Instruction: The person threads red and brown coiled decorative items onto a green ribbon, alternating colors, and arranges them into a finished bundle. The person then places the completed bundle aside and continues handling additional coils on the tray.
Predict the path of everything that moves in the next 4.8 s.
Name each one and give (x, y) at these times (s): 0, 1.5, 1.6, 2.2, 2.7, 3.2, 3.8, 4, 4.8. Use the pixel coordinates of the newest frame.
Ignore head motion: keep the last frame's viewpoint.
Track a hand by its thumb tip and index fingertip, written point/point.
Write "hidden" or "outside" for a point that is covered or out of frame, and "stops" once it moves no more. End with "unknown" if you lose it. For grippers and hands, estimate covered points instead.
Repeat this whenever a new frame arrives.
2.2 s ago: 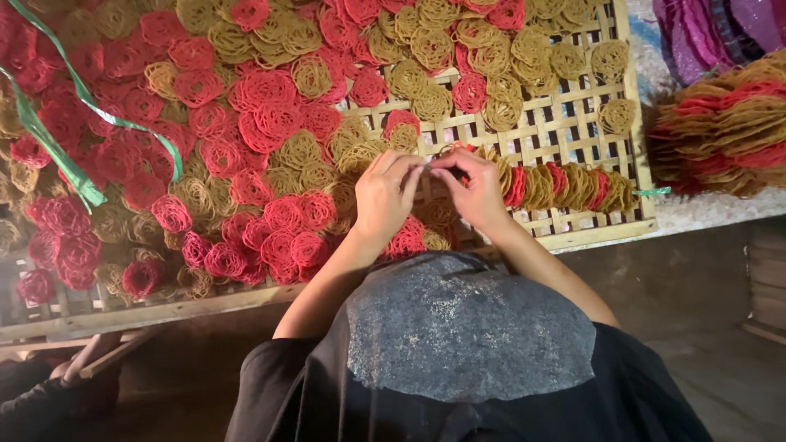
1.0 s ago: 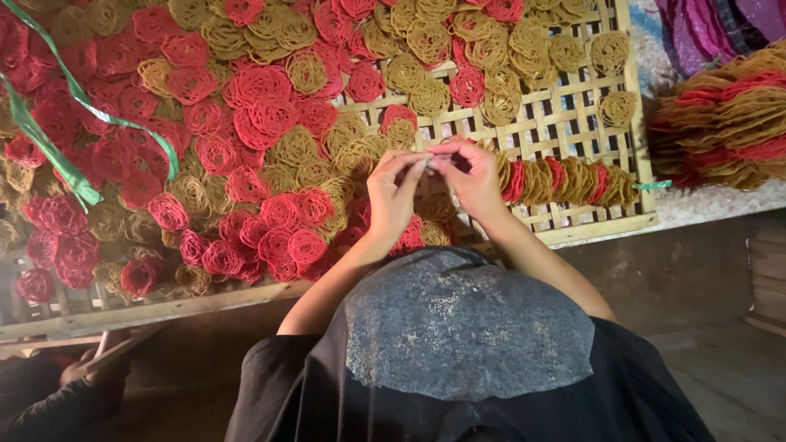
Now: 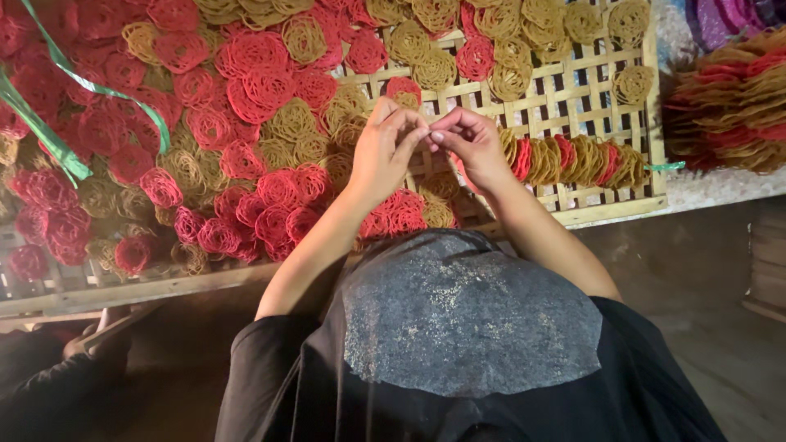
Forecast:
brown coil: hidden hidden hidden hidden hidden (366, 132) (398, 129) (412, 127) (454, 137)
left hand: (422, 130)/(419, 128) (412, 149)/(411, 128) (413, 152)/(414, 129) (417, 151)/(418, 144) (420, 143)/(418, 135) (366, 133)/(358, 110) (381, 128)/(394, 121) (394, 135)/(403, 121) (414, 133)/(415, 132)
right hand: (436, 134)/(435, 130) (430, 159)/(433, 150) (429, 159)/(433, 151) (434, 155)/(428, 134) (440, 153)/(437, 126) (441, 136)/(441, 137) (422, 149)/(421, 141) (427, 154)/(426, 141) (468, 134)/(455, 130)

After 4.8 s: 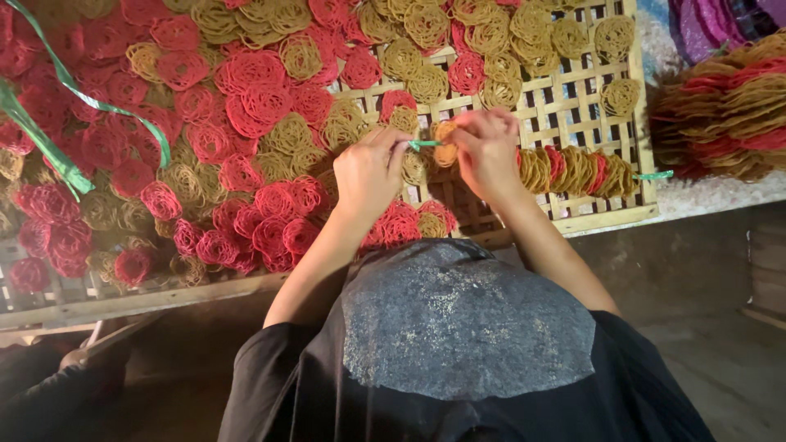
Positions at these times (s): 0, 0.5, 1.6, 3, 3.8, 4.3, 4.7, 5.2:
brown coil: hidden hidden (399, 149) (422, 147) (435, 149) (427, 157) (423, 159) (419, 160)
left hand: (405, 142)/(406, 141) (416, 141)/(414, 140) (387, 147)/(401, 141) (406, 155)/(413, 141) (412, 150)/(412, 141) (412, 147)/(397, 141) (408, 151)/(386, 145) (403, 149)/(381, 142)
right hand: (459, 142)/(445, 138) (426, 140)/(425, 138) (425, 155)/(428, 156) (419, 160)/(428, 156) (449, 143)/(440, 134) (415, 172)/(420, 132) (414, 153)/(412, 137) (416, 156)/(419, 154)

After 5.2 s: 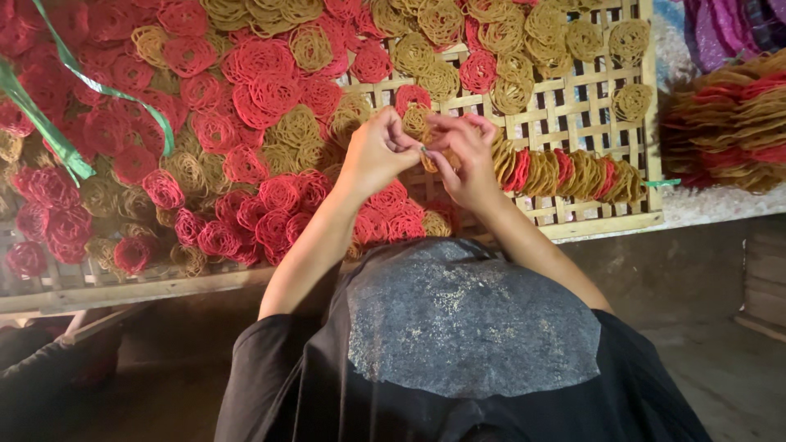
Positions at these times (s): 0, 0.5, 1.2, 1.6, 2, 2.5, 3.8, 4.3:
brown coil: (351, 115) (379, 120) (419, 126) (419, 148) (447, 143) (445, 148) hidden hidden
left hand: (418, 147)/(396, 140) (360, 141)/(345, 104) (399, 141)/(406, 124) (407, 151)/(417, 137) (415, 149)/(419, 140) (419, 144)/(424, 124) (422, 146)/(421, 126) (418, 152)/(425, 134)
right hand: (430, 155)/(435, 153) (438, 148)/(441, 149) (422, 148)/(424, 146) (428, 150)/(426, 127) (462, 154)/(453, 136) (451, 141)/(452, 143) (450, 150)/(442, 145) (442, 150)/(442, 124)

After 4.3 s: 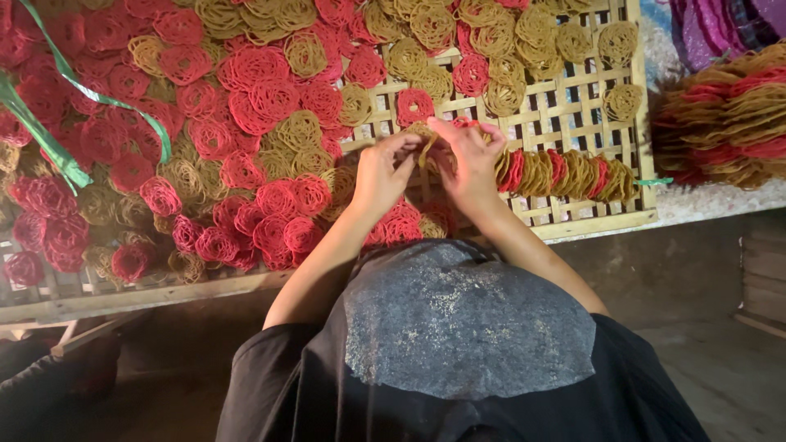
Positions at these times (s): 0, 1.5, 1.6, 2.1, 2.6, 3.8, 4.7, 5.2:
loosely wound brown coil: hidden hidden hidden (351, 124) (368, 119) (162, 137) stops
left hand: (412, 156)/(419, 138) (322, 141)/(308, 107) (329, 149)/(310, 115) (340, 134)/(340, 121) (360, 129)/(351, 117) (402, 147)/(402, 139) (413, 152)/(408, 141) (408, 156)/(414, 141)
right hand: (436, 153)/(435, 128) (434, 155)/(428, 151) (432, 156)/(428, 152) (429, 158)/(428, 155) (434, 154)/(430, 149) (433, 150)/(432, 144) (430, 164)/(429, 151) (433, 155)/(430, 128)

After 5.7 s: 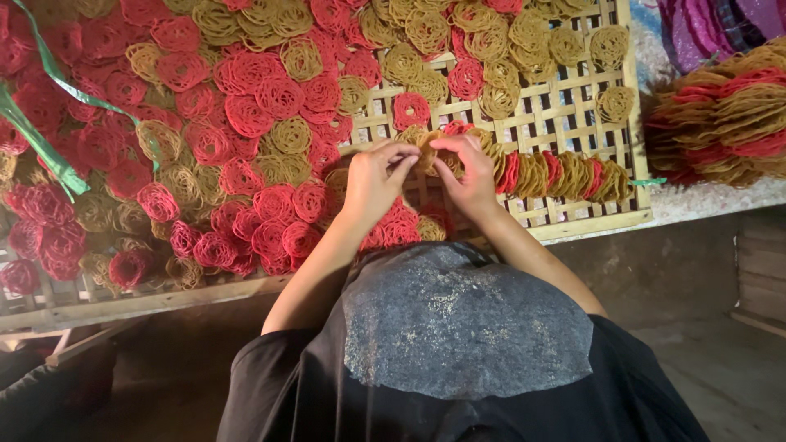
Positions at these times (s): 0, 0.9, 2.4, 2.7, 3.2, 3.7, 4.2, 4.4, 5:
brown coil: (351, 95) (351, 95) (419, 137) (418, 141) (426, 161) (443, 173) (446, 160) (436, 161) hidden
left hand: (413, 159)/(415, 152) (415, 160)/(415, 153) (404, 152)/(401, 140) (398, 162)/(404, 145) (404, 151)/(402, 144) (416, 154)/(403, 155) (398, 76)/(415, 55) (408, 55)/(419, 45) (402, 122)/(402, 121)
right hand: (433, 161)/(436, 144) (435, 161)/(443, 148) (422, 162)/(420, 155) (423, 169)/(421, 150) (450, 161)/(434, 141) (429, 165)/(432, 161) (446, 148)/(446, 145) (444, 152)/(442, 148) (427, 137)/(432, 132)

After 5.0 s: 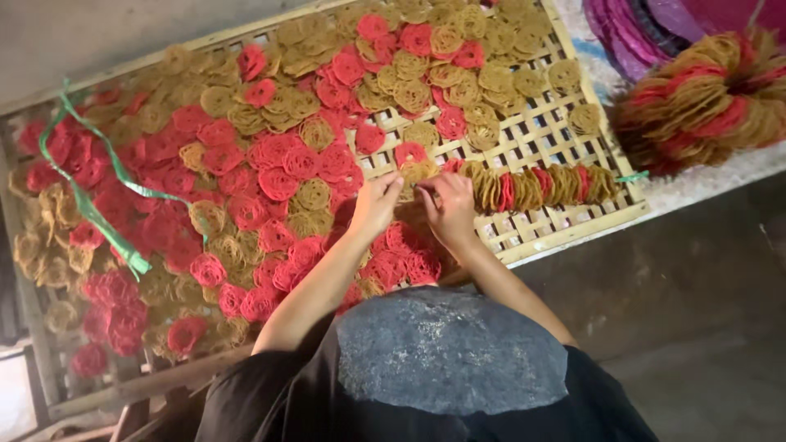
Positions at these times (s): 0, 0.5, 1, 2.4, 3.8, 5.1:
string of red and brown coils on green ribbon: (533, 188) (544, 181) (541, 174) (546, 178) (543, 178) (531, 185)
brown coil: (416, 177) (426, 171) (416, 182) (435, 191) hidden hidden
red coil: (410, 156) (410, 156) (410, 156) (410, 156) (423, 178) (421, 190)
left hand: (398, 179)/(400, 178) (409, 190)/(410, 181) (408, 188)/(411, 181) (419, 155)/(402, 139) (415, 183)/(415, 174) (303, 173)/(274, 141)
right hand: (420, 188)/(423, 183) (420, 192)/(426, 187) (423, 192)/(427, 170) (440, 185)/(442, 185) (425, 185)/(421, 169) (424, 183)/(421, 182)

